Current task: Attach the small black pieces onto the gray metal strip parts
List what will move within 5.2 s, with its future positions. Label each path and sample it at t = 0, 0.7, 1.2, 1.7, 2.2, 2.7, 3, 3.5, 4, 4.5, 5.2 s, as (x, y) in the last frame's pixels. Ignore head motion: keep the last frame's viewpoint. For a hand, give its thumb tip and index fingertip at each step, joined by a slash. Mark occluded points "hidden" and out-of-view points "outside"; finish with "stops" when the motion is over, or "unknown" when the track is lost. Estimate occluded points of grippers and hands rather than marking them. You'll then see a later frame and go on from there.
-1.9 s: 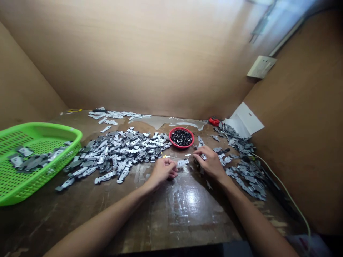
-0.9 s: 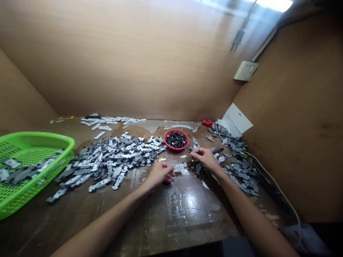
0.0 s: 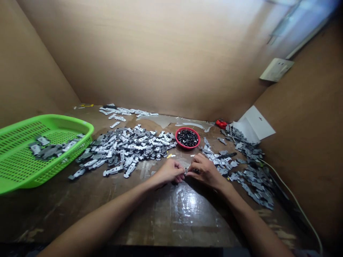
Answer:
gray metal strip with holes: (185, 171) (185, 171) (191, 170) (191, 169) (192, 169) (192, 169) (192, 169) (190, 167) (190, 167) (189, 167) (188, 166)
light gray metal cover strip: hidden hidden hidden hidden hidden hidden (223, 150) (200, 155) (192, 164) (190, 164) (189, 164)
left hand: (188, 172)/(185, 175) (187, 169)/(185, 173) (187, 168)/(184, 172) (187, 168)/(184, 172) (188, 168)/(184, 172) (188, 168)/(185, 172) (188, 169)/(184, 172) (186, 166)/(183, 170) (187, 166)/(183, 170) (186, 166)/(182, 170) (185, 163)/(182, 167)
right hand: (189, 174)/(190, 172) (192, 170)/(190, 170) (214, 153)/(214, 152) (213, 173)/(205, 165) (233, 150)/(229, 148) (228, 159)/(226, 158) (225, 152)/(223, 150) (209, 154)/(205, 151) (198, 161)/(198, 162) (196, 162)/(196, 162) (196, 161)/(197, 166)

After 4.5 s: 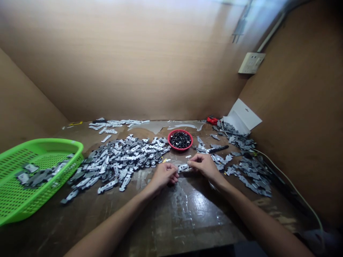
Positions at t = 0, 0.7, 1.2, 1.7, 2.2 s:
right hand: (189, 163)/(190, 164) (189, 163)/(192, 167) (185, 165)/(186, 170) (184, 166)/(185, 171) (182, 169)/(181, 159)

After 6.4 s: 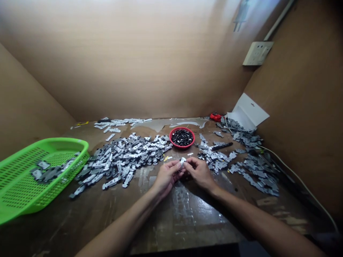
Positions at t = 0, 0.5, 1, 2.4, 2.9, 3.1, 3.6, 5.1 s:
small black piece: hidden hidden hidden hidden (192, 160) (188, 161) (186, 167) hidden
left hand: (181, 165)/(182, 162) (183, 168)/(183, 165) (156, 149)/(161, 148) (183, 171)/(183, 168) (184, 177)/(186, 174) (184, 177)/(185, 174) (182, 174)/(182, 171) (180, 169)/(177, 172)
right hand: (185, 164)/(183, 165) (186, 164)/(185, 167) (208, 144)/(204, 142) (200, 157)/(198, 157) (194, 161)/(193, 159) (193, 165)/(191, 162) (191, 169)/(189, 169) (191, 163)/(194, 169)

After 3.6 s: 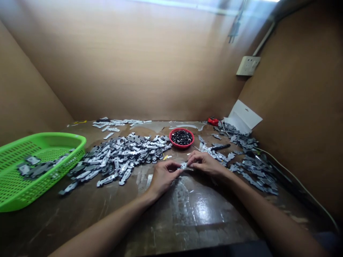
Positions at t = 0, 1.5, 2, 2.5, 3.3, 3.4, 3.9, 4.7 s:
small black piece: hidden hidden hidden (194, 152) (180, 166) (180, 167) hidden hidden
left hand: (182, 169)/(183, 167) (180, 164)/(177, 169) (179, 164)/(175, 169) (181, 164)/(177, 169) (181, 168)/(179, 173) stops
right hand: (191, 165)/(189, 165) (191, 159)/(194, 166) (199, 157)/(198, 156) (197, 152)/(196, 154) (185, 170)/(182, 169) (185, 171)/(182, 170) (221, 155)/(216, 153) (208, 149)/(203, 144)

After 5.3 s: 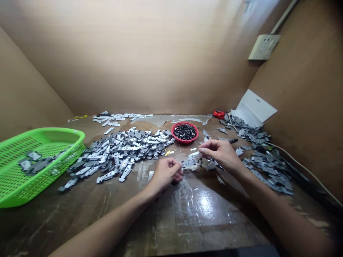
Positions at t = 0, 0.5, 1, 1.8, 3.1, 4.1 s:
light gray metal cover strip: (195, 153) (188, 162) (186, 161) (185, 161) (184, 166) hidden
left hand: (184, 164)/(181, 169) (184, 163)/(181, 168) (183, 163)/(180, 167) (181, 159)/(179, 164) (187, 167)/(186, 167) (183, 158)/(183, 155)
right hand: (201, 150)/(199, 150) (195, 155)/(195, 157) (193, 156)/(192, 157) (193, 157)/(193, 163) (188, 166)/(190, 168) (216, 141)/(218, 142)

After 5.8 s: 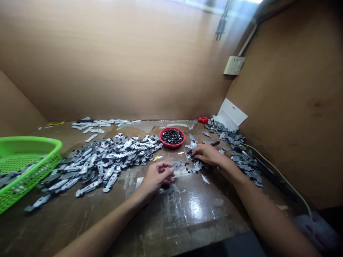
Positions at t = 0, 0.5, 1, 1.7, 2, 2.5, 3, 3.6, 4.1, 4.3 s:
left hand: (176, 168)/(173, 168) (174, 169)/(171, 168) (174, 171)/(171, 171) (174, 171)/(172, 171) (174, 172)/(172, 172) (173, 172)/(171, 172) (173, 169)/(173, 170) (173, 167)/(172, 166) (170, 163)/(170, 161) (171, 164)/(171, 162)
right hand: (196, 156)/(193, 157) (195, 156)/(192, 155) (191, 157)/(189, 156) (189, 164)/(188, 163) (188, 160)/(187, 159) (181, 170)/(180, 168) (181, 170)/(175, 164) (182, 163)/(180, 164) (208, 135)/(205, 136) (197, 146)/(196, 143)

